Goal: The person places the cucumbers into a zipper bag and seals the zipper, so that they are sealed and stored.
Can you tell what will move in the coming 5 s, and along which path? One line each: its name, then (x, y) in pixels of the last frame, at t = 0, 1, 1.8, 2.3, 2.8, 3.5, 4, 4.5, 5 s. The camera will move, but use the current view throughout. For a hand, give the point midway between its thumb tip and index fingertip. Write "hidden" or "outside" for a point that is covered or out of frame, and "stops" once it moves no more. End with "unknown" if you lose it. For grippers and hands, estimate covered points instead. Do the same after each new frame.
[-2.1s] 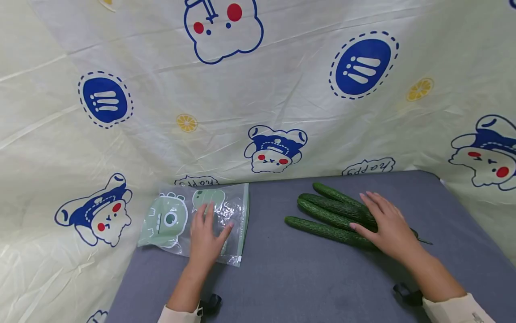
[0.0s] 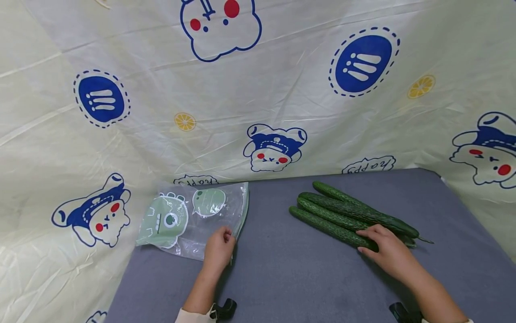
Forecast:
clear zipper bag with green cartoon print: (195, 221) (201, 218) (210, 219) (213, 218) (217, 223) (225, 227) (223, 227) stops
shorter green cucumber: (333, 229) (324, 221) (308, 224) (305, 229) (292, 232) (278, 231) (276, 236) (284, 236) (276, 231)
left hand: (241, 235) (247, 227) (260, 228) (262, 226) (267, 228) (275, 234) (268, 234) stops
right hand: (363, 240) (357, 228) (340, 228) (334, 231) (323, 232) (308, 230) (309, 235) (318, 236) (310, 229)

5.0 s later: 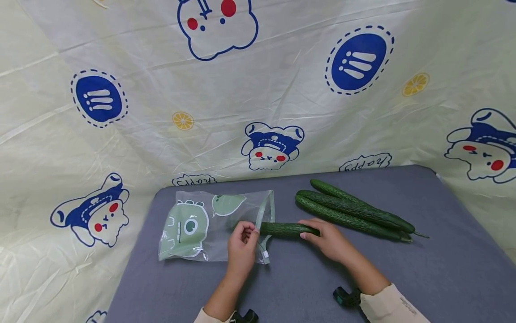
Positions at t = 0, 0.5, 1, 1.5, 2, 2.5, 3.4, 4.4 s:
shorter green cucumber: (274, 229) (257, 223) (246, 221) (242, 222) (239, 223) (232, 226) (227, 227) (227, 227)
right hand: (308, 226) (290, 220) (282, 216) (276, 218) (274, 225) (269, 228) (293, 218) (343, 202)

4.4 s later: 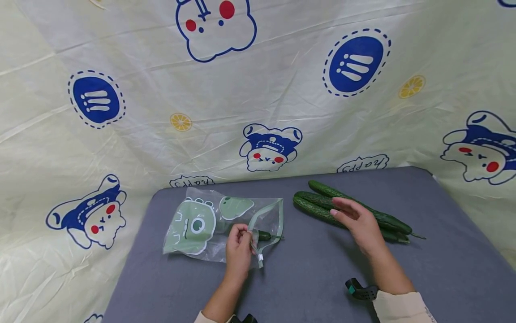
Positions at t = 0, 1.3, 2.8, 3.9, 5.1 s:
thick dark green cucumber: (353, 209) (353, 208) (353, 202) (351, 222) (306, 230)
right hand: (340, 203) (386, 207) (386, 209) (387, 226) (346, 229)

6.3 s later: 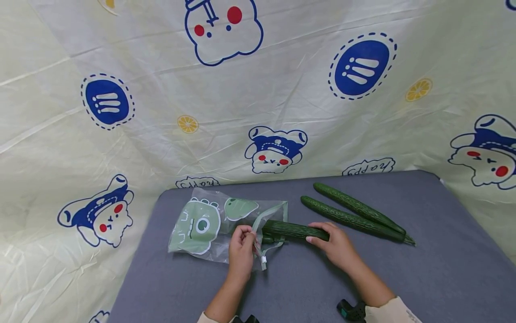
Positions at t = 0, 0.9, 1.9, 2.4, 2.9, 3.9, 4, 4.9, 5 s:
thick dark green cucumber: (272, 228) (272, 228) (255, 226) (252, 226) (251, 224) (229, 221) stops
right hand: (316, 229) (316, 232) (300, 228) (297, 229) (297, 227) (273, 220) stops

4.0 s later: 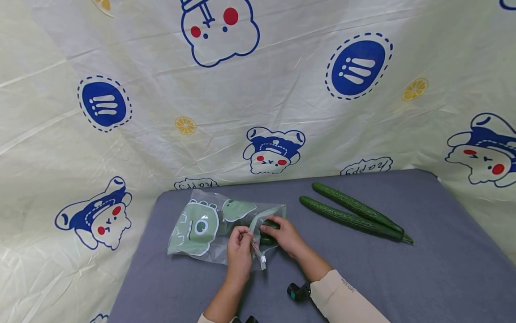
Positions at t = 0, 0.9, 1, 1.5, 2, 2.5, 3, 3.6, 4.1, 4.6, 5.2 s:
right hand: (272, 221) (272, 224) (273, 224) (279, 226) (292, 220) (309, 212) (333, 206) (359, 207) (368, 214) (374, 223) (374, 225)

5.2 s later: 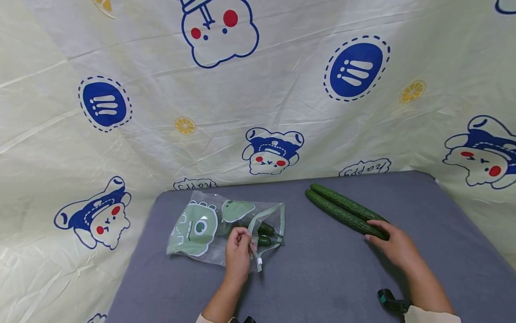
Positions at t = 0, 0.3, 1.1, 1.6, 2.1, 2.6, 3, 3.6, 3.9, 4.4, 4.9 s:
long slender green cucumber: (348, 219) (349, 218) (348, 219) (346, 229) (336, 239) (315, 240) (298, 240) (277, 236) (268, 233) (271, 234) (267, 233)
right hand: (372, 226) (374, 226) (374, 227) (375, 236) (368, 241) (354, 241) (339, 239) (318, 236) (310, 234) (313, 238) (308, 237)

